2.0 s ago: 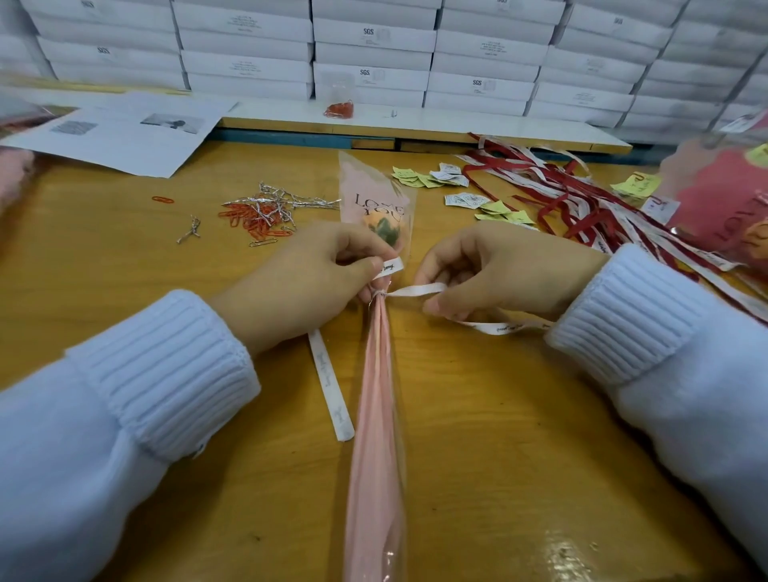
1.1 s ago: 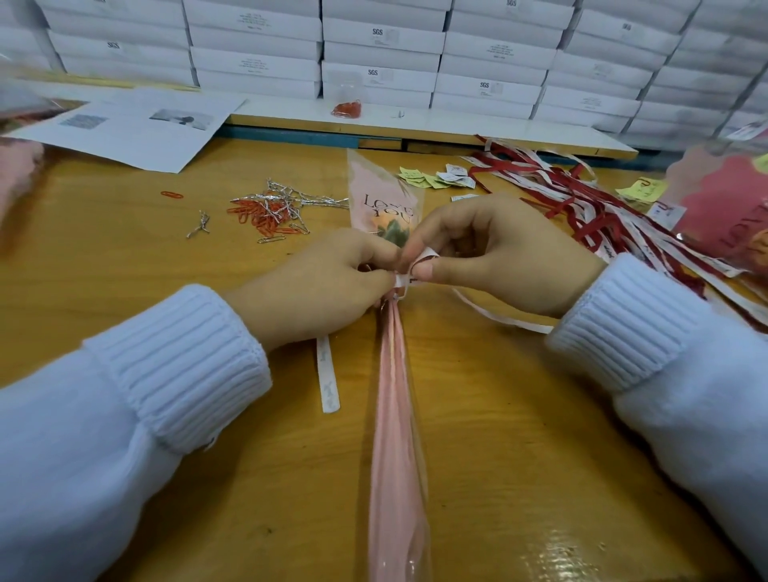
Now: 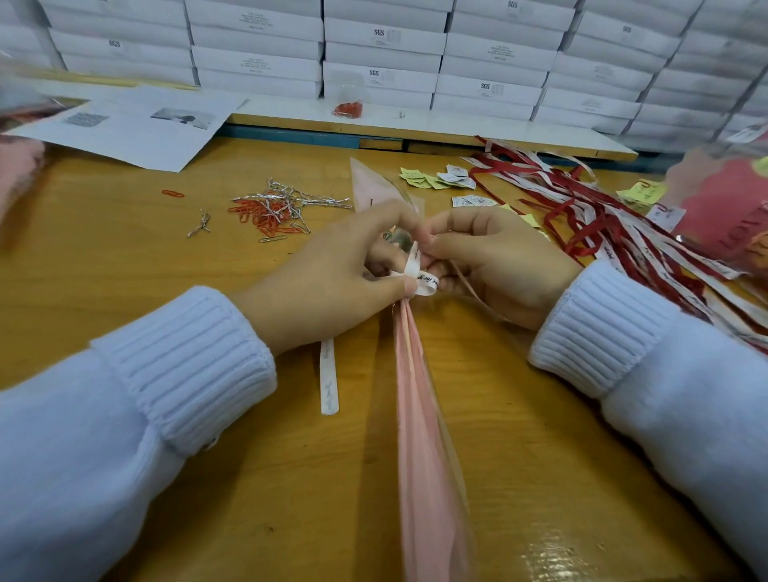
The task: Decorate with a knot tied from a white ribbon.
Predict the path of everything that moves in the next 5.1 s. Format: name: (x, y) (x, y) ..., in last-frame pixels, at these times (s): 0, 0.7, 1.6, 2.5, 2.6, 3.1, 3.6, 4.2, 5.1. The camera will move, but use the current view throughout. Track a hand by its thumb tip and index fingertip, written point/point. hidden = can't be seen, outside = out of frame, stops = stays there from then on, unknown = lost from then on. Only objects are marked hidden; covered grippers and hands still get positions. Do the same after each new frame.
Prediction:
orange rose in pink and clear wrapping: (407, 330) (411, 331) (417, 332) (409, 326) (401, 323) (377, 327) (384, 333) (391, 337) (397, 337)
white printed ribbon: (416, 280) (406, 282) (416, 280) (396, 280) (399, 272) (392, 276) (389, 284) (389, 291) (396, 288)
left hand: (423, 285)/(436, 247) (412, 290)/(422, 284) (422, 294)/(427, 278) (414, 252)/(406, 261) (412, 247)/(402, 256) (400, 235)/(393, 253) (404, 238)/(397, 259) (402, 238)/(396, 262) (411, 239)/(405, 265)
right hand: (417, 249)/(405, 242) (441, 246)/(451, 288) (427, 268)/(414, 268) (412, 265)/(407, 263) (416, 261)/(409, 265) (406, 278)/(399, 280) (389, 295)/(389, 293) (390, 309)/(399, 286) (387, 299)/(396, 298)

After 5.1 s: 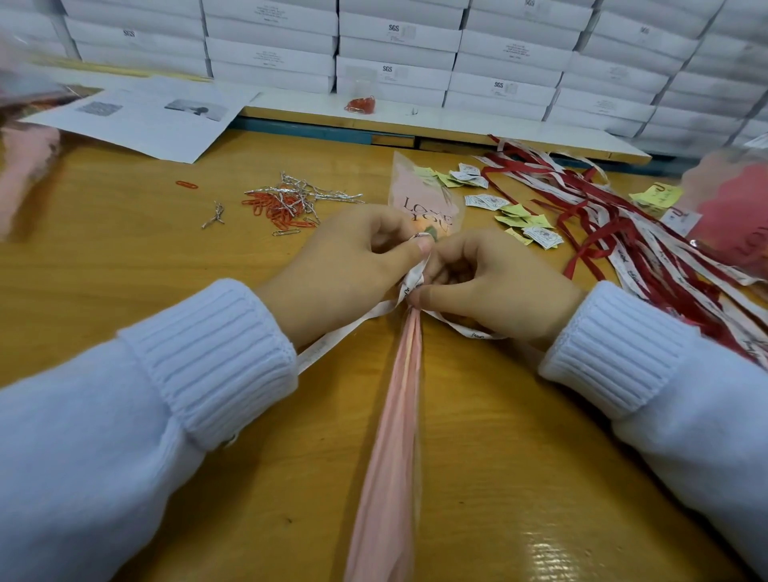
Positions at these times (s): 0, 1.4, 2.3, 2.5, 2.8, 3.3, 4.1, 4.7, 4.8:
orange rose in pink and clear wrapping: (412, 334) (418, 338) (430, 333) (428, 334) (427, 336) (420, 337) (422, 337) stops
left hand: (428, 236)/(421, 262) (422, 237)/(408, 268) (395, 280)/(419, 279) (410, 285)/(424, 283) (420, 285)/(422, 292) (422, 275)/(422, 294) (426, 265)/(425, 288) (411, 277)/(430, 275) (414, 284)/(427, 284)
right hand: (402, 296)/(411, 295) (404, 304)/(419, 306) (412, 292)/(425, 290) (403, 295)/(422, 292) (406, 303)/(415, 290) (410, 307)/(411, 273) (407, 290)/(406, 284) (409, 286)/(415, 286) (409, 287)/(416, 288)

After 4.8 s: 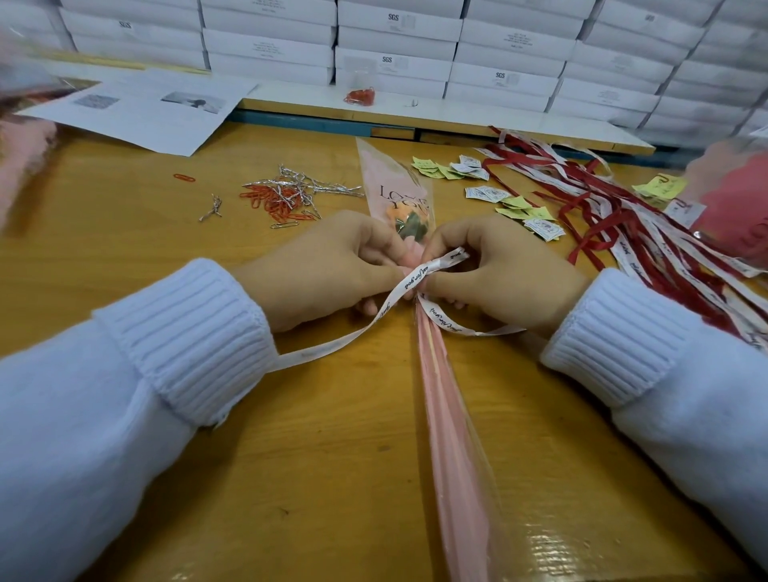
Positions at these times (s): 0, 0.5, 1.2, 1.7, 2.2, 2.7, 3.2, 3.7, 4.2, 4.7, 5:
orange rose in pink and clear wrapping: (427, 330) (431, 330) (423, 331) (419, 326) (410, 320) (428, 299) (424, 315) (446, 321) (447, 324) (421, 322) (427, 322)
white printed ribbon: (416, 276) (420, 276) (416, 276) (414, 271) (408, 266) (403, 250) (408, 269) (424, 285) (428, 287) (415, 283) (413, 280)
left hand: (413, 277)/(426, 276) (426, 268)/(435, 281) (417, 266)/(421, 272) (406, 261)/(406, 272) (374, 244)/(380, 263) (359, 219)/(365, 230) (398, 255)/(403, 259) (419, 269)/(416, 262) (377, 242)/(384, 243) (413, 242)/(393, 248) (414, 255)/(402, 253)
right hand: (408, 280)/(415, 281) (412, 275)/(421, 281) (403, 283)/(411, 279) (429, 262)/(427, 271) (441, 267)/(437, 275) (453, 257)/(447, 265) (428, 256)/(427, 258) (428, 234)/(420, 254) (431, 234)/(425, 259) (424, 250)/(424, 254) (414, 279)/(424, 273)

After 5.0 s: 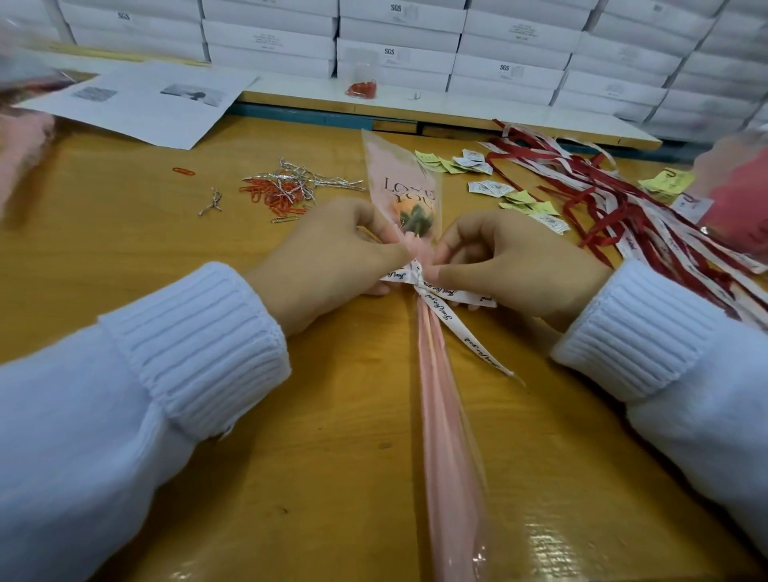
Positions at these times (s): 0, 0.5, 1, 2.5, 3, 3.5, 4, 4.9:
orange rose in pink and clear wrapping: (428, 318) (430, 319) (439, 320) (466, 310) (475, 351) (502, 318) (542, 391) (555, 419)
white printed ribbon: (415, 275) (418, 276) (414, 279) (452, 281) (481, 366) (498, 322) (604, 468) (622, 557)
left hand: (416, 249)/(404, 248) (409, 255)/(407, 265) (387, 257)/(394, 273) (391, 192)/(391, 204) (391, 227)/(399, 213) (434, 244)/(444, 269) (368, 210)/(378, 206) (402, 251)/(401, 250)
right hand: (416, 274)/(426, 268) (426, 277)/(428, 288) (440, 285)/(439, 299) (456, 249)/(449, 222) (457, 224)/(423, 232) (489, 205)/(457, 205) (504, 310)/(432, 276) (460, 261)/(450, 245)

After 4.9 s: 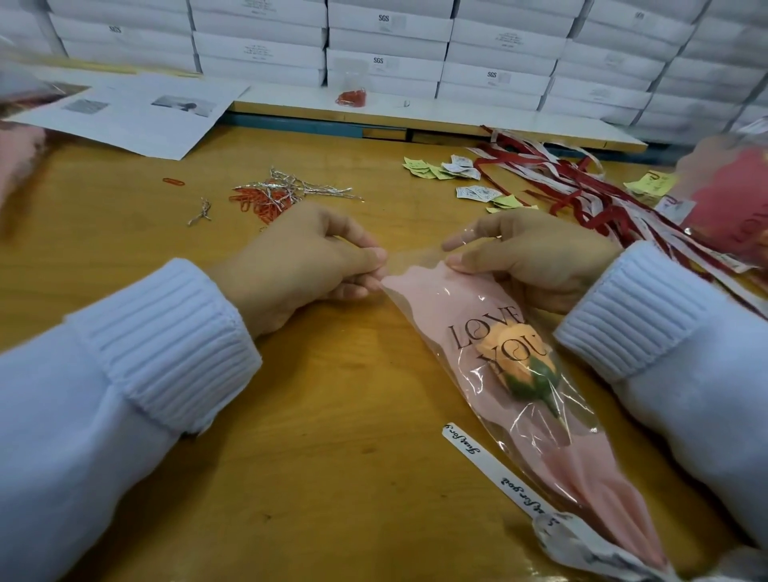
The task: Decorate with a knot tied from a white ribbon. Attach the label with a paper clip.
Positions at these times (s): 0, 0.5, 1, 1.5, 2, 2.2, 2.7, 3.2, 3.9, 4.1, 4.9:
orange rose in pink and clear wrapping: (540, 420) (541, 414) (534, 412) (538, 413) (530, 406) (525, 401) (521, 399) (522, 401) stops
white printed ribbon: (606, 556) (619, 550) (608, 550) (622, 548) (631, 543) (623, 534) (618, 528) (618, 530) (624, 530) stops
yellow paper label: hidden hidden hidden hidden (502, 230) (502, 230) (502, 230) (497, 235) (406, 213) (405, 213) (402, 235)
left hand: (388, 258)/(387, 256) (399, 262)/(399, 243) (389, 239)/(405, 235) (393, 248)/(394, 251) (388, 238)/(380, 262) (384, 231)/(377, 258) (386, 231)/(376, 257) (387, 230)/(377, 255) (389, 193)/(390, 240) (388, 219)/(390, 239) (387, 220)/(391, 230)
right hand: (445, 266)/(436, 251) (445, 262)/(441, 247) (442, 253)/(442, 245) (443, 258)/(442, 251) (515, 184)/(511, 187) (535, 208)/(541, 212) (522, 203)/(534, 188) (489, 220)/(492, 216) (410, 202)/(418, 203) (413, 200)/(418, 209) (414, 216)/(413, 225)

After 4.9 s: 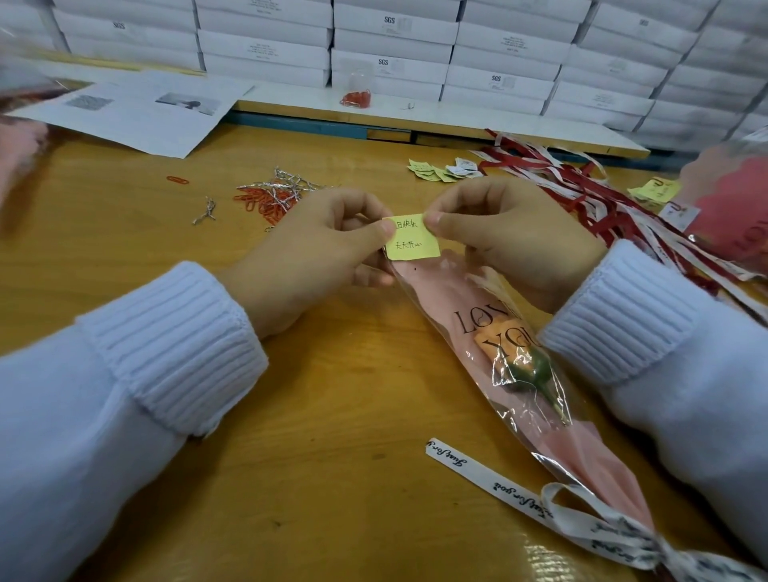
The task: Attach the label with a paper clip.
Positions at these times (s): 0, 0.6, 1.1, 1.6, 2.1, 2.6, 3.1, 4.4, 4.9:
white printed ribbon: (640, 545) (644, 551) (643, 556) stops
paper clip: hidden hidden hidden hidden hidden hidden hidden (288, 228) (342, 180)
left hand: (397, 222)/(400, 232) (398, 217)/(402, 244) (397, 218)/(409, 240) (390, 210)/(405, 223) (392, 207)/(406, 222) (400, 214)/(397, 221) (393, 208)/(391, 221) (285, 217)/(272, 232) (335, 181)/(346, 171)
right hand: (423, 219)/(423, 228) (416, 224)/(414, 230) (431, 225)/(409, 225) (411, 209)/(427, 257) (411, 221)/(401, 214) (412, 223)/(403, 218) (412, 225)/(402, 222) (418, 224)/(409, 224) (418, 224)/(409, 223)

